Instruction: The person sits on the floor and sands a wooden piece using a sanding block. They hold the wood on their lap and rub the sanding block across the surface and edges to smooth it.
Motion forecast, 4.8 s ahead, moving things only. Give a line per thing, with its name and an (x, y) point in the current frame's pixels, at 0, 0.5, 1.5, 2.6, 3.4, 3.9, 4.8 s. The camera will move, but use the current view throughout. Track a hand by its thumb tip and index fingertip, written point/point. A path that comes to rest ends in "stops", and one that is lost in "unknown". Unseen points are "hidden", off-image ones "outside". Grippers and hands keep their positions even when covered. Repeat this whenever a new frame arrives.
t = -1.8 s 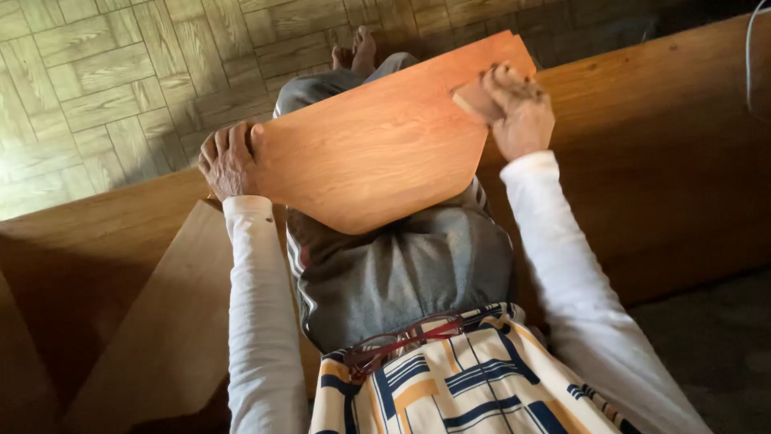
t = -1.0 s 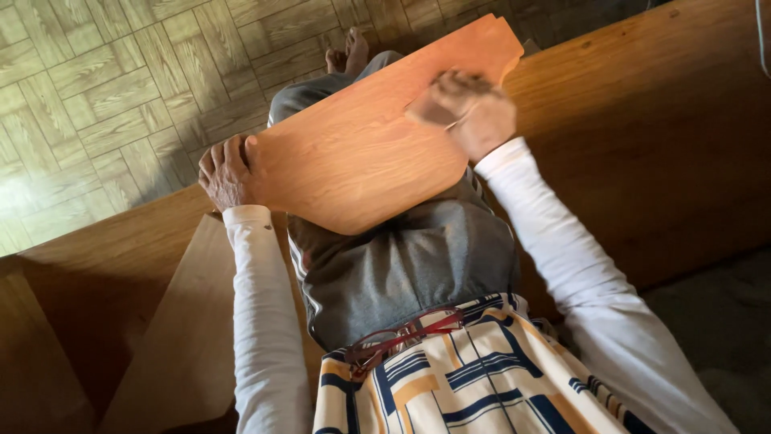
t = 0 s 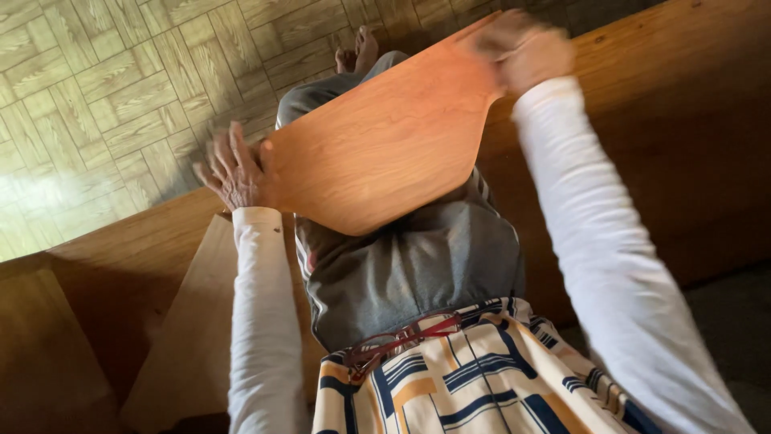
shaped reddish wooden board: (379, 140) (365, 138) (361, 116) (361, 153) (369, 146) (362, 151) (377, 142)
sanding block with red sandpaper: (496, 42) (597, 17) (321, 177) (344, 113) (348, 148) (442, 74) (449, 86)
left hand: (266, 143)/(233, 123) (508, 121)/(511, 74) (293, 112)/(280, 97) (215, 161)/(232, 154) (221, 161)/(233, 153) (220, 161)/(227, 154) (234, 162)/(223, 146)
right hand: (493, 51)/(507, 43) (575, 52)/outside (315, 192)/(301, 164) (346, 122)/(330, 120) (350, 168)/(324, 148) (431, 84)/(417, 54) (442, 95)/(423, 74)

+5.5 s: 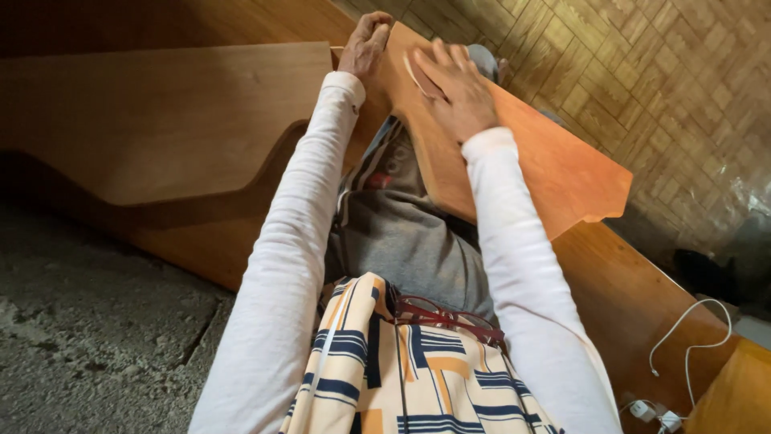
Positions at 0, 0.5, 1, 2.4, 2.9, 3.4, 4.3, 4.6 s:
shaped reddish wooden board: (500, 145) (491, 153) (483, 150) hidden (490, 147) (496, 153) (500, 140) (493, 146)
sanding block with red sandpaper: (428, 75) (545, 157) (513, 141) (472, 90) (485, 114) (588, 174) (540, 137) (608, 179)
left hand: (385, 26)/(391, 19) (388, 24)/(395, 11) (371, 20)/(383, 24) unknown
right hand: (429, 93)/(418, 57) (537, 163)/(536, 136) (502, 149)/(504, 122) (461, 103)/(464, 73) (473, 125)/(475, 95) (575, 172)/(575, 149) (528, 137)/(525, 110) (598, 175)/(599, 154)

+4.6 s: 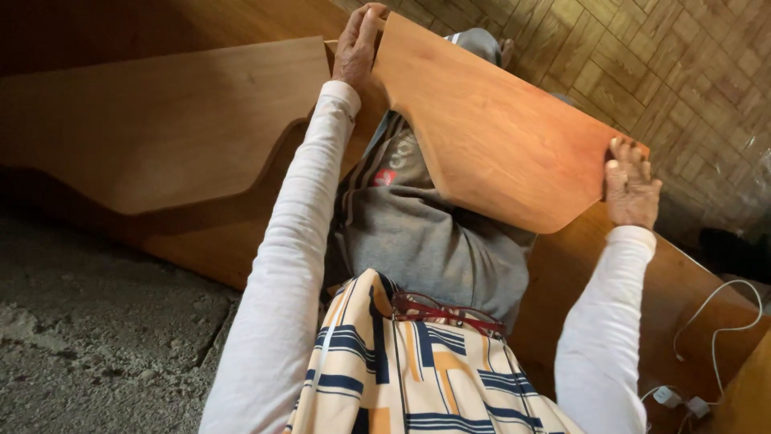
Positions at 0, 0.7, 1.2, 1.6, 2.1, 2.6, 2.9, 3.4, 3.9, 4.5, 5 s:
shaped reddish wooden board: (496, 139) (510, 137) (501, 142) (499, 135) (514, 142) (502, 138) (508, 141) (500, 140) (503, 133) (500, 142) (489, 133)
sanding block with red sandpaper: (620, 166) (405, 57) (634, 155) (520, 121) (420, 109) (626, 156) (549, 139) (414, 80) (642, 162) (404, 61) (581, 135)
left hand: (372, 11)/(384, 10) (364, 21)/(383, 16) (375, 11)/(384, 14) (372, 16)/(385, 14) (378, 29)/(387, 13) (369, 22)/(381, 10) (371, 13)/(382, 6) (363, 10)/(366, 3) (390, 18)/(398, 19) outside (343, 3)/(368, 10)
right hand: (609, 163)/(610, 141) (397, 72)/(398, 37) (619, 149)/(633, 131) (505, 134)/(504, 104) (415, 123)/(401, 90) (611, 160)/(618, 132) (531, 154)/(537, 126) (398, 113)/(396, 67) (619, 166)/(637, 142) (379, 82)/(383, 47) (565, 144)/(573, 117)

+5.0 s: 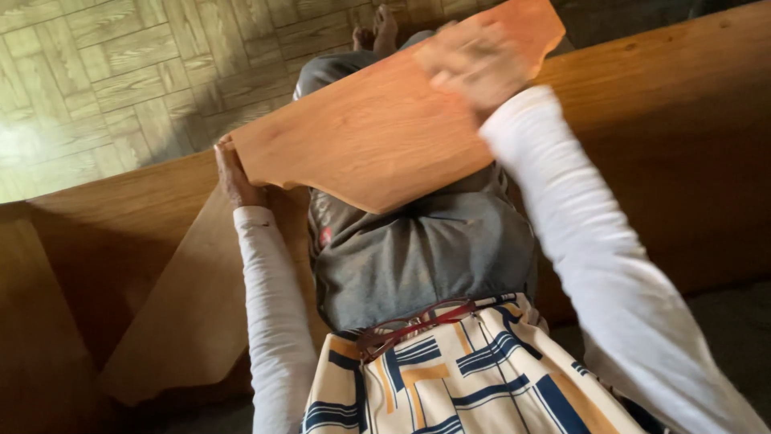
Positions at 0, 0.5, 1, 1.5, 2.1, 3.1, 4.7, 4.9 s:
shaped reddish wooden board: (395, 118) (394, 124) (413, 110) (397, 115) (395, 117) (413, 101) (381, 110) (384, 90)
sanding block with red sandpaper: (448, 60) (414, 83) (270, 138) (301, 132) (344, 123) (579, 112) (397, 70) (286, 152)
left hand: (208, 155)/(230, 138) (203, 155)/(231, 138) (210, 140)/(233, 123) (268, 152)/(246, 137) (231, 153)/(228, 139) (394, 182)/(403, 143) (334, 166)/(289, 169) (325, 174)/(266, 140)
right hand: (441, 81)/(430, 53) (408, 104)/(400, 86) (268, 163)/(253, 141) unknown

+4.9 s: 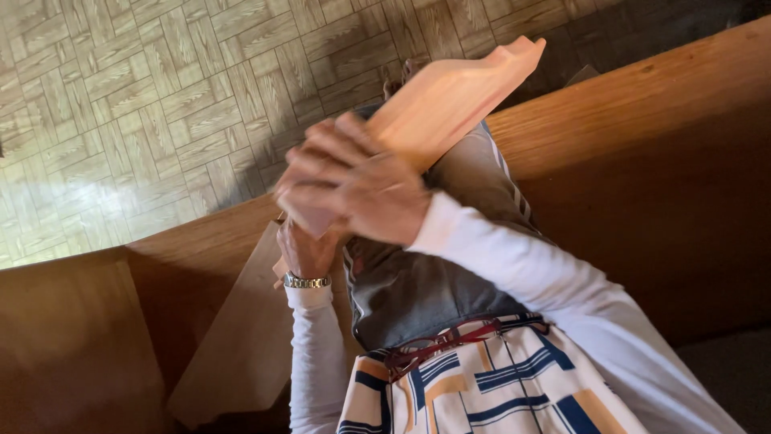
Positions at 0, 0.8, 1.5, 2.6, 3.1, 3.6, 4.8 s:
shaped reddish wooden board: (400, 139) (391, 159) (398, 158) (405, 158) (405, 161) (403, 164) (400, 166)
sanding block with red sandpaper: (313, 199) (390, 124) (479, 77) (493, 82) (497, 86) (494, 84) (470, 106)
left hand: (351, 215)/(302, 189) (350, 206)/(309, 212) (359, 212)/(316, 219) (364, 218)/(324, 212) (369, 220)/(330, 214) (369, 221)/(329, 215) (365, 222)/(324, 210)
right hand: (338, 201)/(293, 186) (381, 137)/(358, 120) (481, 92)/(469, 63) (489, 96)/(480, 68) (492, 99)/(485, 73) (492, 99)/(482, 73) (475, 122)/(466, 86)

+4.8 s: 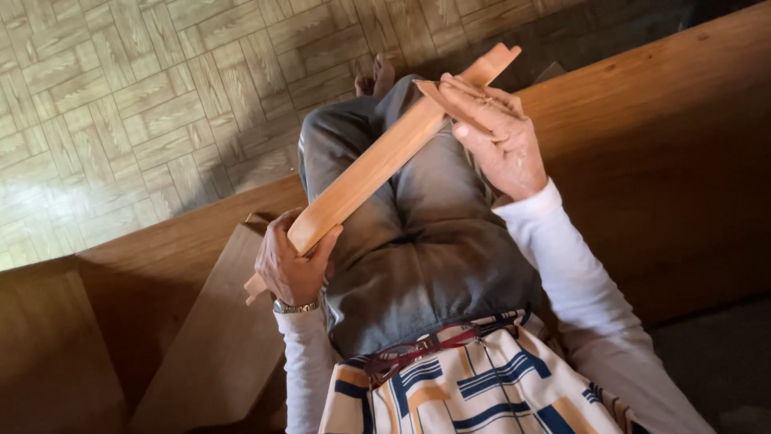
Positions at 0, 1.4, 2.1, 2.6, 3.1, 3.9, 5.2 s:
shaped reddish wooden board: (376, 166) (377, 162) (383, 160) (373, 169) (365, 190) (336, 190) (355, 174)
sanding block with red sandpaper: (448, 106) (442, 114) (475, 84) (336, 201) (398, 153) (380, 132) (384, 126)
left hand: (341, 225)/(298, 213) (342, 221)/(296, 210) (346, 219)/(303, 209) (337, 223)/(304, 214) (351, 225)/(317, 210) (340, 215)/(299, 205) (315, 244)/(284, 239)
right hand: (454, 123)/(443, 85) (437, 128)/(435, 88) (471, 96)/(466, 68) (326, 216)/(309, 181) (412, 183)/(392, 130) (386, 157)/(374, 127) (394, 162)/(378, 102)

